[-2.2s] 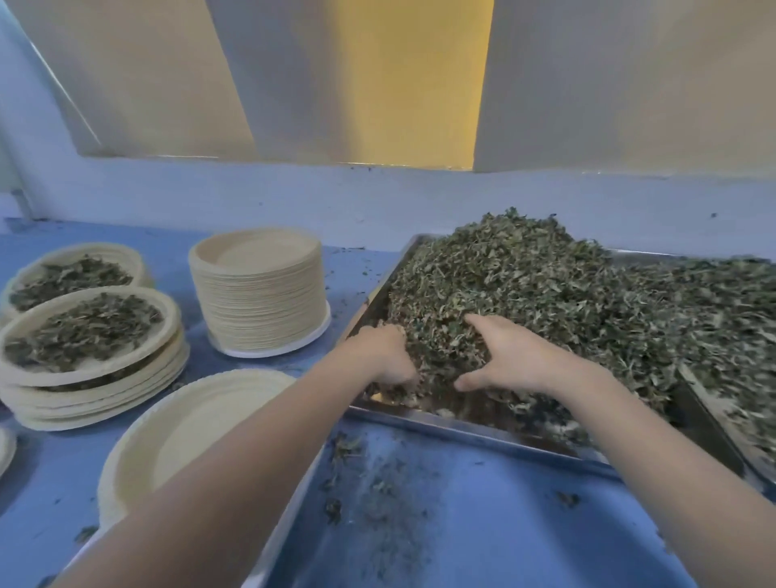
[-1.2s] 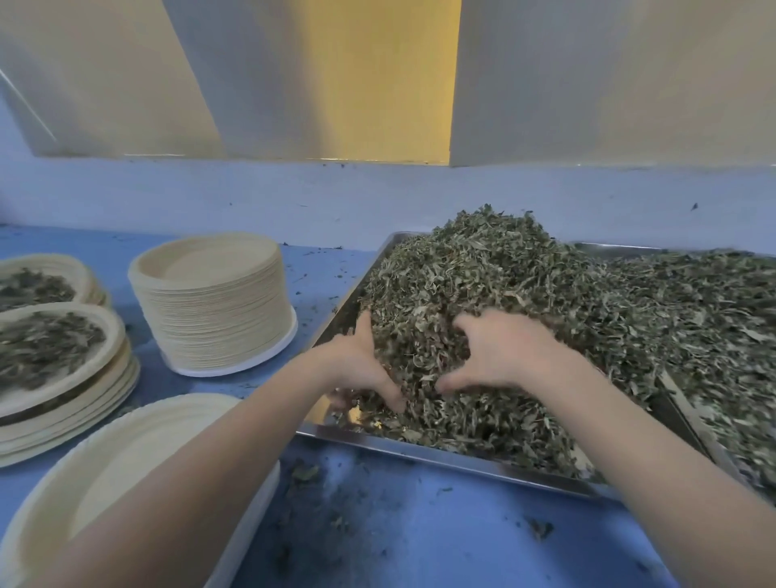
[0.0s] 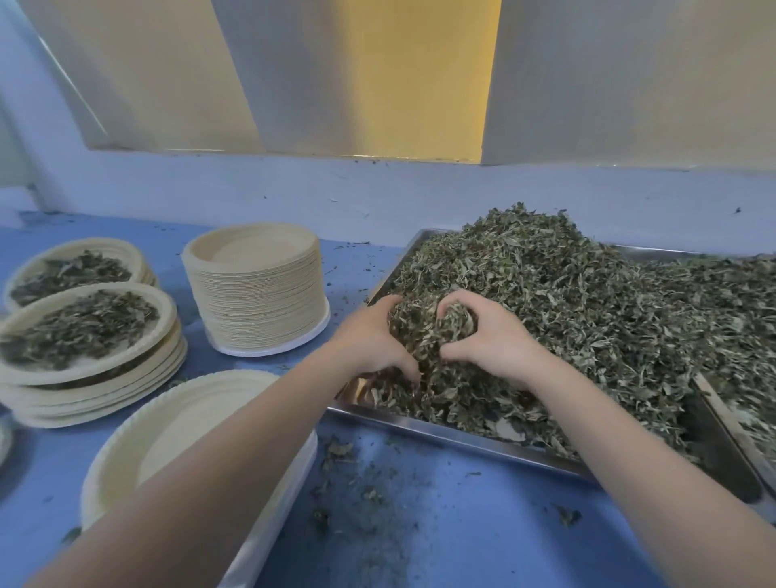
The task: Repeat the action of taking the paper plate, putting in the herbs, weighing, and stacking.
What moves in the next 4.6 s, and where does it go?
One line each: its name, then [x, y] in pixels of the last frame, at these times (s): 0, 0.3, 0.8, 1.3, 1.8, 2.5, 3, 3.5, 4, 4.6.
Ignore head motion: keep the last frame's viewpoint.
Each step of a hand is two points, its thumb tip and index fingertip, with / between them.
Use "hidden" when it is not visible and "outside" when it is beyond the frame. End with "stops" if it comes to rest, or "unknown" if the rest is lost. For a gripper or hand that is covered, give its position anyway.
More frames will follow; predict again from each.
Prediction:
handful of dried herbs: [428, 330] [437, 307] [266, 280] [194, 450] stops
pinch of dried herbs: hidden hidden hidden hidden hidden [204, 391] [205, 375] [216, 351] [225, 347] hidden
left hand: [424, 376]/[404, 291] [432, 366]/[433, 273] [264, 351]/[284, 281] [148, 440]/[197, 337] [128, 395]/[156, 371] [105, 426]/[119, 389] [107, 426]/[122, 386] [110, 425]/[118, 385] [116, 422]/[121, 385] [107, 434]/[123, 391]
right hand: [438, 352]/[434, 319] [428, 329]/[421, 295] [247, 313]/[236, 265] [170, 447]/[149, 373] [164, 393]/[155, 397] [179, 393]/[170, 387] [181, 391]/[173, 363] [177, 348]/[191, 320] [186, 341]/[205, 312] [291, 356]/[305, 338]

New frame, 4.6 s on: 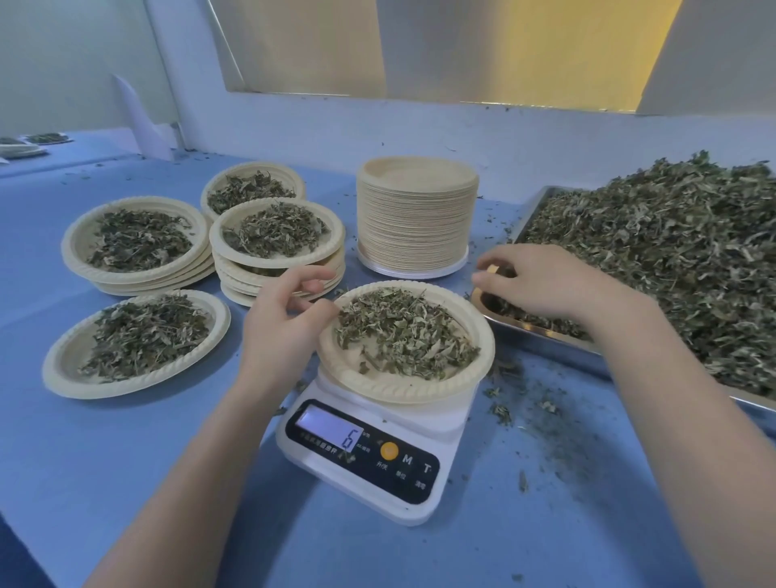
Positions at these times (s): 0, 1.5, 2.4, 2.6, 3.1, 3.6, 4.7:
beige paper plate: [406, 342] [133, 331] [126, 323] stops
beige paper plate: [418, 176] [418, 176] [418, 176] [418, 176] [420, 163] [424, 114] [399, 330]
handful of dried herbs: [404, 333] [138, 325] [130, 318] stops
left hand: [338, 305]/[345, 274] [69, 323]/[74, 343] [237, 238]/[245, 209] [364, 195]/[367, 170] [415, 176]/[422, 190] [423, 119]/[414, 138] [295, 332]/[319, 314]
right hand: [468, 273]/[471, 262] [229, 329]/[194, 281] [255, 253]/[235, 224] [386, 199]/[373, 178] [425, 178]/[427, 192] [430, 124]/[424, 126] [438, 341]/[423, 333]

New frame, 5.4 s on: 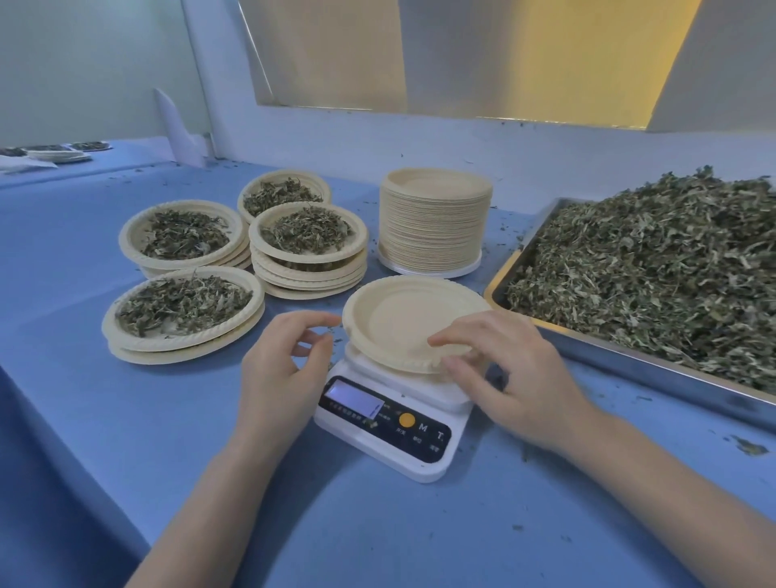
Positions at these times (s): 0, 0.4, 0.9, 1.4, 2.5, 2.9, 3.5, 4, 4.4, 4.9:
handful of dried herbs: hidden hidden hidden hidden [581, 284] [534, 228] [421, 320] stops
left hand: [322, 339]/[346, 323] [322, 338]/[343, 322] [315, 337]/[335, 322] [484, 281]/[519, 270] [564, 307]/[571, 281] [520, 260]/[528, 237] [407, 264]/[423, 237] [368, 273]/[381, 253] [367, 279]/[378, 262] [369, 281]/[378, 260]
right hand: [447, 353]/[429, 348] [437, 404]/[433, 431] [440, 386]/[432, 427] [494, 313]/[479, 307] [574, 314]/[566, 268] [520, 260]/[517, 209] [426, 254]/[415, 236] [409, 261]/[402, 257] [434, 254]/[427, 252] [380, 312]/[377, 285]

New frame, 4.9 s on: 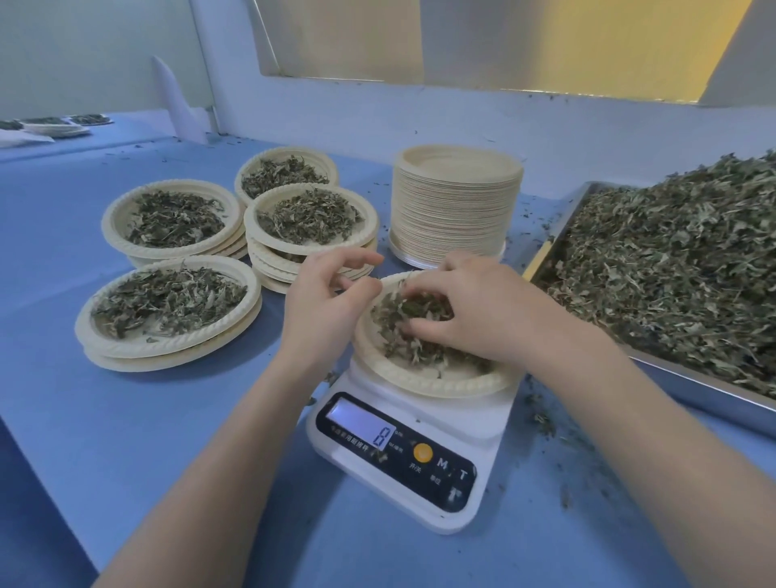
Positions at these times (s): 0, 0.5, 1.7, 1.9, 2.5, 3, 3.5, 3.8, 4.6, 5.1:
pinch of dried herbs: [424, 308] [444, 261] [458, 238] [452, 249] [447, 249] [452, 246] [450, 249] [452, 247] [467, 227] hidden
left hand: [381, 281]/[391, 256] [381, 277]/[391, 254] [414, 290]/[419, 279] [406, 287]/[417, 275] [401, 282]/[408, 258] [403, 284]/[410, 262] [403, 285]/[410, 264] [402, 283]/[411, 264] stops
right hand: [393, 318]/[389, 283] [447, 241]/[443, 232] [464, 234]/[441, 230] [453, 250]/[431, 247] [421, 264]/[426, 243] [428, 255]/[430, 252] [426, 262]/[426, 255] [428, 259]/[428, 254] [449, 222]/[444, 217] [537, 296]/[497, 271]

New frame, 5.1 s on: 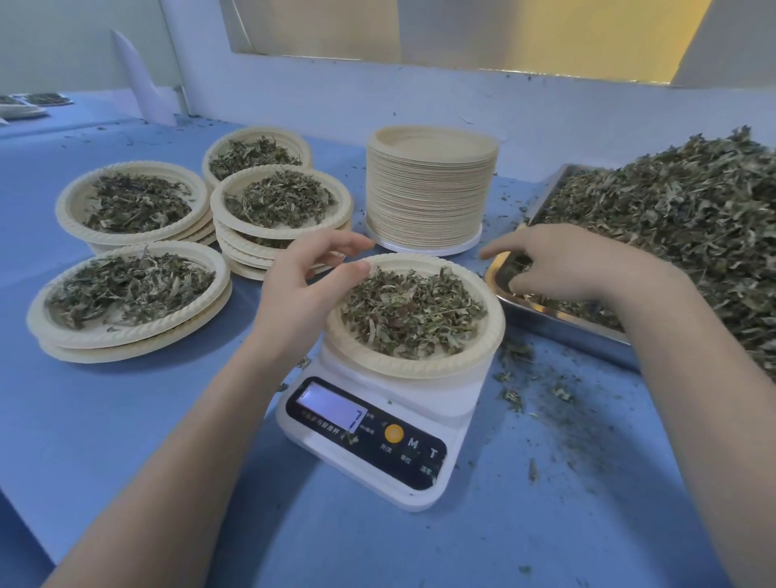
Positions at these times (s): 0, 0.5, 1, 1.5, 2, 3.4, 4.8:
beige paper plate: [413, 316] [413, 313] [268, 251] [115, 295] [136, 286] [136, 278] [136, 278]
beige paper plate: [433, 145] [433, 145] [433, 145] [433, 145] [433, 145] [444, 100] [414, 319]
paper plate filled with herbs: [281, 201] [281, 201] [236, 182] [238, 197] stops
handful of dried herbs: [412, 313] [412, 311] [268, 247] [116, 290] [138, 281] [126, 277] [126, 277]
left hand: [366, 263]/[376, 244] [379, 263]/[368, 241] [194, 235]/[191, 203] [36, 286]/[34, 263] [59, 266]/[24, 244] [454, 114]/[455, 118] [380, 274]/[408, 273]
right hand: [509, 277]/[471, 253] [473, 389]/[429, 240] [338, 285]/[340, 164] [186, 329]/[162, 234] [216, 316]/[192, 237] [457, 110]/[449, 127] [404, 291]/[385, 283]

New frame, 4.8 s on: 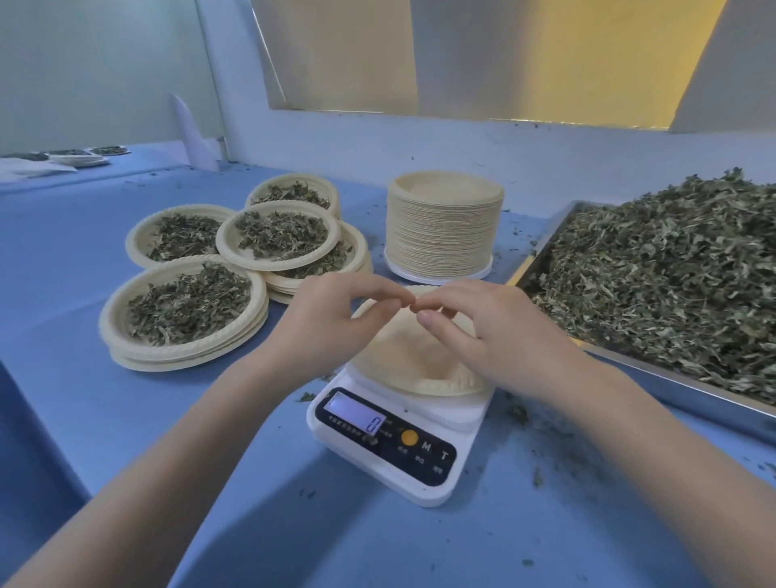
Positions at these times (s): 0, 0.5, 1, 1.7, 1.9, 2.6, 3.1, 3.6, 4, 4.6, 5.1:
handful of dried herbs: hidden hidden hidden hidden hidden [700, 344] [695, 296] [653, 237] [468, 238] [428, 329] [428, 329]
left hand: [398, 297]/[423, 296] [452, 299]/[467, 304] [431, 281]/[460, 281] [556, 281]/[582, 274] [640, 302]/[671, 287] [667, 371]/[667, 269] [674, 332]/[693, 254] [627, 277]/[649, 238] [452, 283]/[468, 252] [405, 271]/[428, 248] [365, 270]/[379, 252]
right hand: [419, 312]/[403, 306] [457, 307]/[452, 313] [430, 448]/[435, 306] [550, 359]/[535, 272] [628, 353]/[626, 278] [736, 401]/[726, 302] [686, 334]/[676, 257] [641, 275]/[630, 201] [461, 275]/[447, 225] [409, 272]/[404, 253] [420, 252]/[424, 255]

